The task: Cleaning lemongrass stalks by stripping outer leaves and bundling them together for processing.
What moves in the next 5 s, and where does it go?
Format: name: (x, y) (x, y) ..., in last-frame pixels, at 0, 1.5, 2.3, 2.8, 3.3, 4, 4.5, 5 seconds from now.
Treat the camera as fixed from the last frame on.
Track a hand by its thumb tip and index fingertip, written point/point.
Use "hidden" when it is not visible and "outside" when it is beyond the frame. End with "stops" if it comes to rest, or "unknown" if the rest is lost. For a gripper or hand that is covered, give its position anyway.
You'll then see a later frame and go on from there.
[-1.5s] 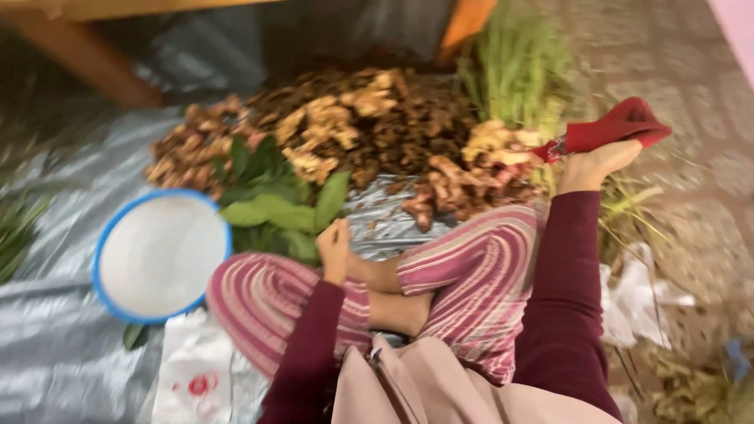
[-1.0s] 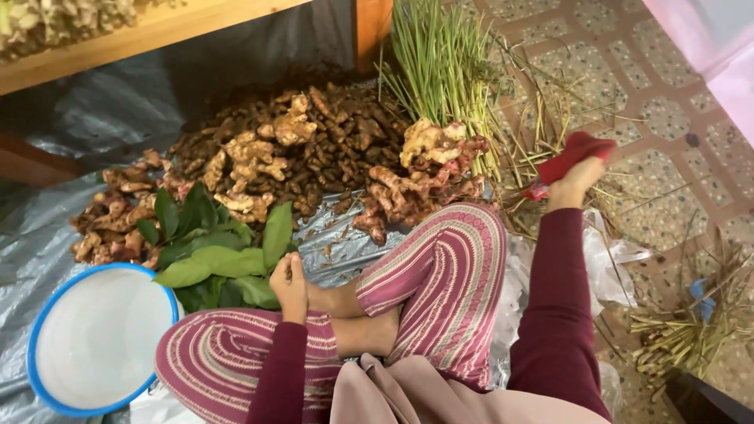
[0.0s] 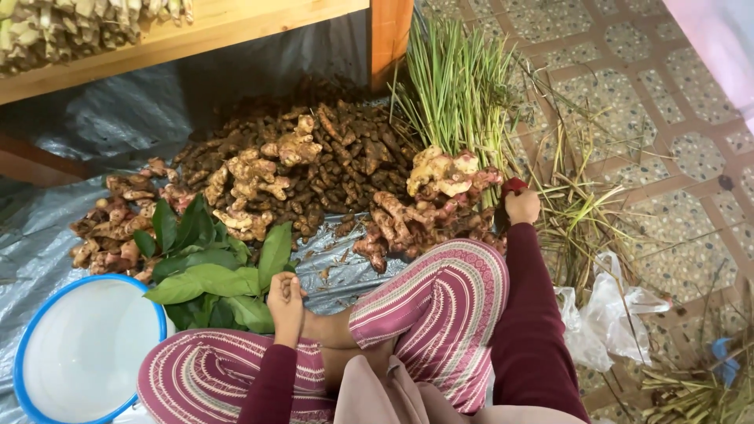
red cloth: (514, 188) (291, 292) (304, 274) (310, 276) (361, 208) (303, 281) (316, 273) (360, 212)
thin lemongrass stalk: hidden (239, 170) (287, 158) (308, 153) (358, 200) (275, 166) (294, 165) (354, 213)
left hand: (293, 280)/(293, 275) (300, 294)/(312, 297) (287, 299)/(293, 305) (304, 304)/(312, 318) (332, 342)/(336, 348) (301, 283)/(314, 300) (312, 301)/(324, 318) (334, 356)/(334, 374)
right hand: (512, 194)/(516, 193) (283, 299)/(287, 300) (303, 286)/(313, 296) (305, 256)/(309, 271) (362, 185)/(352, 188) (292, 283)/(296, 282) (301, 256)/(304, 267) (359, 193)/(349, 195)

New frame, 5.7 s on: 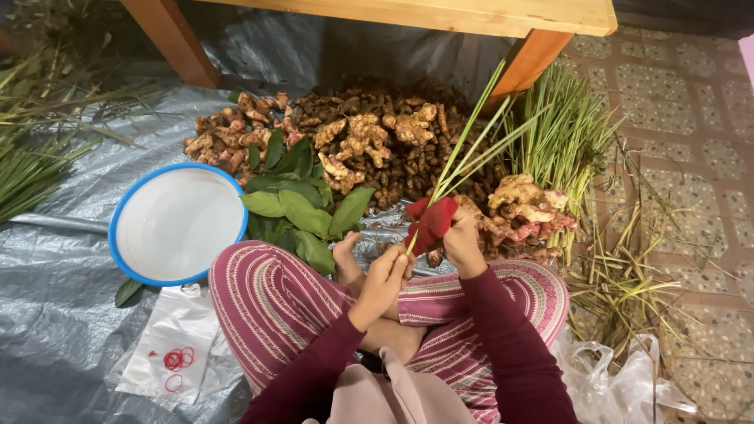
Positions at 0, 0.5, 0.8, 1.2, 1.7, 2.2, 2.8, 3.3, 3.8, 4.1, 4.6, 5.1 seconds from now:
red cloth: (432, 220) (437, 222) (439, 223) (485, 198) (511, 189) (471, 200) (442, 220) (441, 218) (451, 216) (478, 202) (519, 200) (551, 193)
thin lemongrass stalk: (448, 183) (445, 185) (444, 188) (454, 212) (461, 225) (421, 187) (436, 195) (443, 197) (446, 201) (448, 219) (463, 238) (428, 233)
left hand: (403, 254)/(417, 259) (402, 258)/(410, 271) (399, 262)/(406, 277) (390, 289)/(394, 302) (388, 302)/(392, 308) (381, 255)/(387, 255) (397, 263)/(398, 264) (395, 266)/(395, 268) (396, 281)/(396, 284) (392, 294)/(392, 296) (398, 302)/(396, 303) (376, 295)/(381, 290)
right hand: (428, 210)/(436, 228) (432, 209)/(440, 228) (436, 200)/(440, 219) (499, 173)/(492, 180) (530, 170)/(527, 167) (494, 175)/(475, 188) (427, 206)/(437, 227) (448, 197)/(444, 214) (459, 191)/(464, 198) (491, 183)/(492, 178) (542, 182)/(537, 174) (585, 181)/(580, 173)

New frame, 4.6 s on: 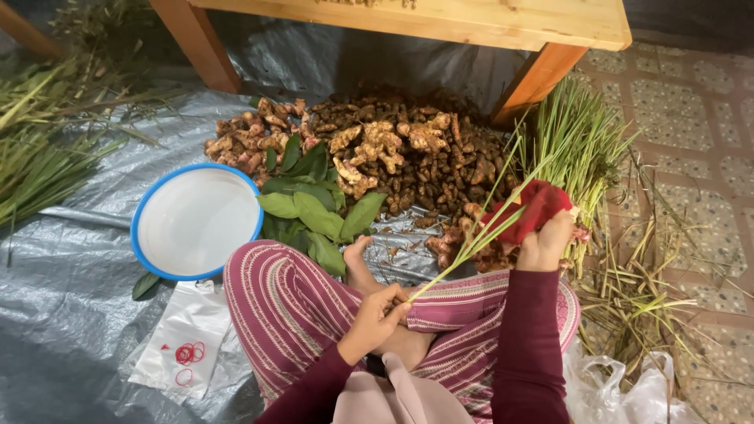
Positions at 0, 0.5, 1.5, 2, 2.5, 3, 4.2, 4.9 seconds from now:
red cloth: (530, 210) (563, 203) (464, 228) (499, 210) (547, 208) (429, 234) (414, 241) (401, 248)
thin lemongrass stalk: (474, 245) (439, 240) (454, 216) (457, 239) (423, 209) (442, 192) (408, 206) (391, 195)
left hand: (408, 307)/(406, 308) (386, 300)/(392, 295) (403, 280)/(399, 284) (396, 307)/(396, 309) (388, 270)/(389, 274) (416, 245)/(418, 248) (400, 217)/(408, 216) (388, 197)/(400, 208)
right hand: (554, 192)/(549, 184) (597, 192)/(593, 184) (465, 200)/(466, 214) (512, 189)/(511, 193) (585, 199)/(560, 192) (418, 224)/(423, 238) (406, 237)/(414, 257) (398, 248)/(396, 256)

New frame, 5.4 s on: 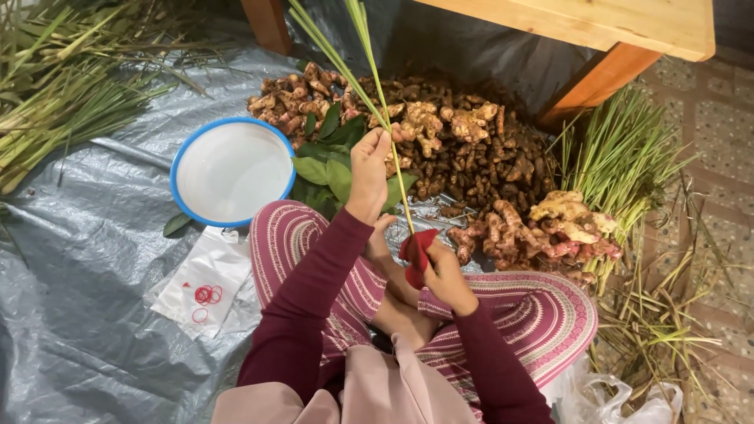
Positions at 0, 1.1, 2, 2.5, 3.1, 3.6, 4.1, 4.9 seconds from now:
red cloth: (417, 254) (438, 232) (428, 240) (415, 271) (421, 278) (433, 262) (428, 266) (431, 268)
thin lemongrass stalk: (389, 132) (443, 174) (434, 177) (387, 119) (401, 114) (448, 135) (422, 112) outside
left hand: (387, 131)/(399, 141) (442, 180)/(452, 191) (431, 180)/(443, 194) (381, 115)/(399, 129) (395, 105)/(411, 113) (430, 174)/(425, 141) (431, 223)/(440, 209) outside
right hand: (415, 252)/(413, 264) (436, 224)/(433, 243) (422, 238)/(423, 255) (418, 267)/(416, 285) (419, 278)/(415, 285) (437, 266)/(430, 265) (431, 272)/(428, 264) (430, 268)/(423, 267)

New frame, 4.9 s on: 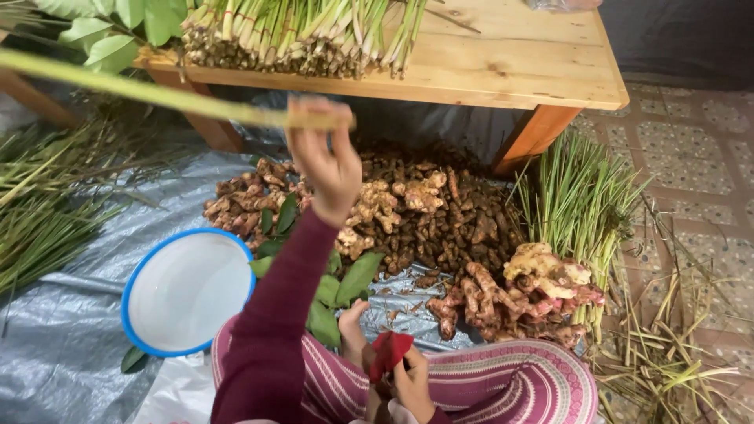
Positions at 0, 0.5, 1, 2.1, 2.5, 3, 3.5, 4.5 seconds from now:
red cloth: (389, 352) (390, 339) (402, 329) (571, 328) (563, 319) (625, 369) (502, 295) (444, 298)
thin lemongrass stalk: (165, 97) (402, 23) hidden hidden hidden hidden hidden hidden
thick lemongrass stalk: hidden hidden hidden hidden hidden (669, 285) (516, 188) (440, 268)
left hand: (341, 114)/(297, 95) (383, 51)/(388, 29) (410, 96)/(417, 91) (250, 295)/(256, 288) (250, 294)/(256, 288) (271, 287)/(277, 280) (402, 288)/(417, 278) (423, 319)/(419, 316)
right hand: (388, 352)/(380, 353) (386, 343)/(387, 355) (407, 328)/(399, 331) (572, 321)/(563, 326) (562, 318)/(554, 314) (655, 360)/(639, 345) (524, 288)/(513, 288) (429, 289)/(434, 297)

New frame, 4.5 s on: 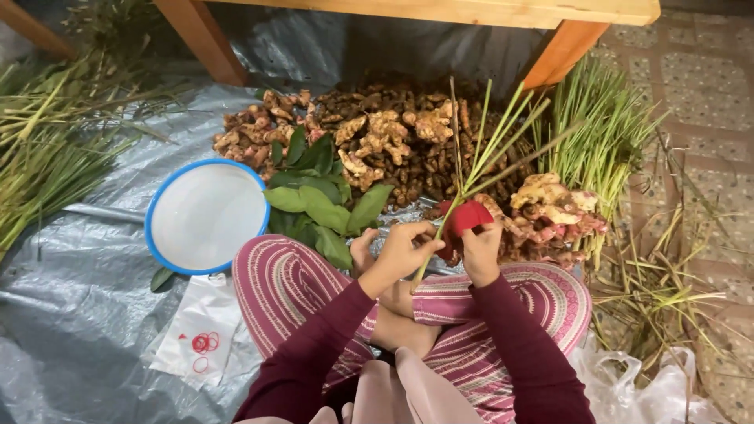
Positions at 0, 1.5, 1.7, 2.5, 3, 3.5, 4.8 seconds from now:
red cloth: (464, 223) (477, 210) (494, 207) (611, 266) (717, 372) (518, 224) (449, 207)
thick lemongrass stalk: (462, 194) (458, 170) (427, 144) (245, 149) (267, 105) (351, 106) (351, 111)
lemongrass outer leaf strip: hidden (433, 231) (447, 225) (584, 263) (686, 360) hidden hidden
left hand: (442, 244)/(438, 241) (435, 200)/(441, 202) (418, 181)/(425, 183) (280, 164)/(289, 156) (312, 140)/(320, 138) (364, 135)/(374, 137) (357, 137)/(368, 138)
right hand: (450, 214)/(454, 222) (475, 197)/(472, 210) (499, 195)/(490, 205) (640, 275)/(638, 269) outside (548, 217)/(519, 215) (471, 187)/(443, 196)

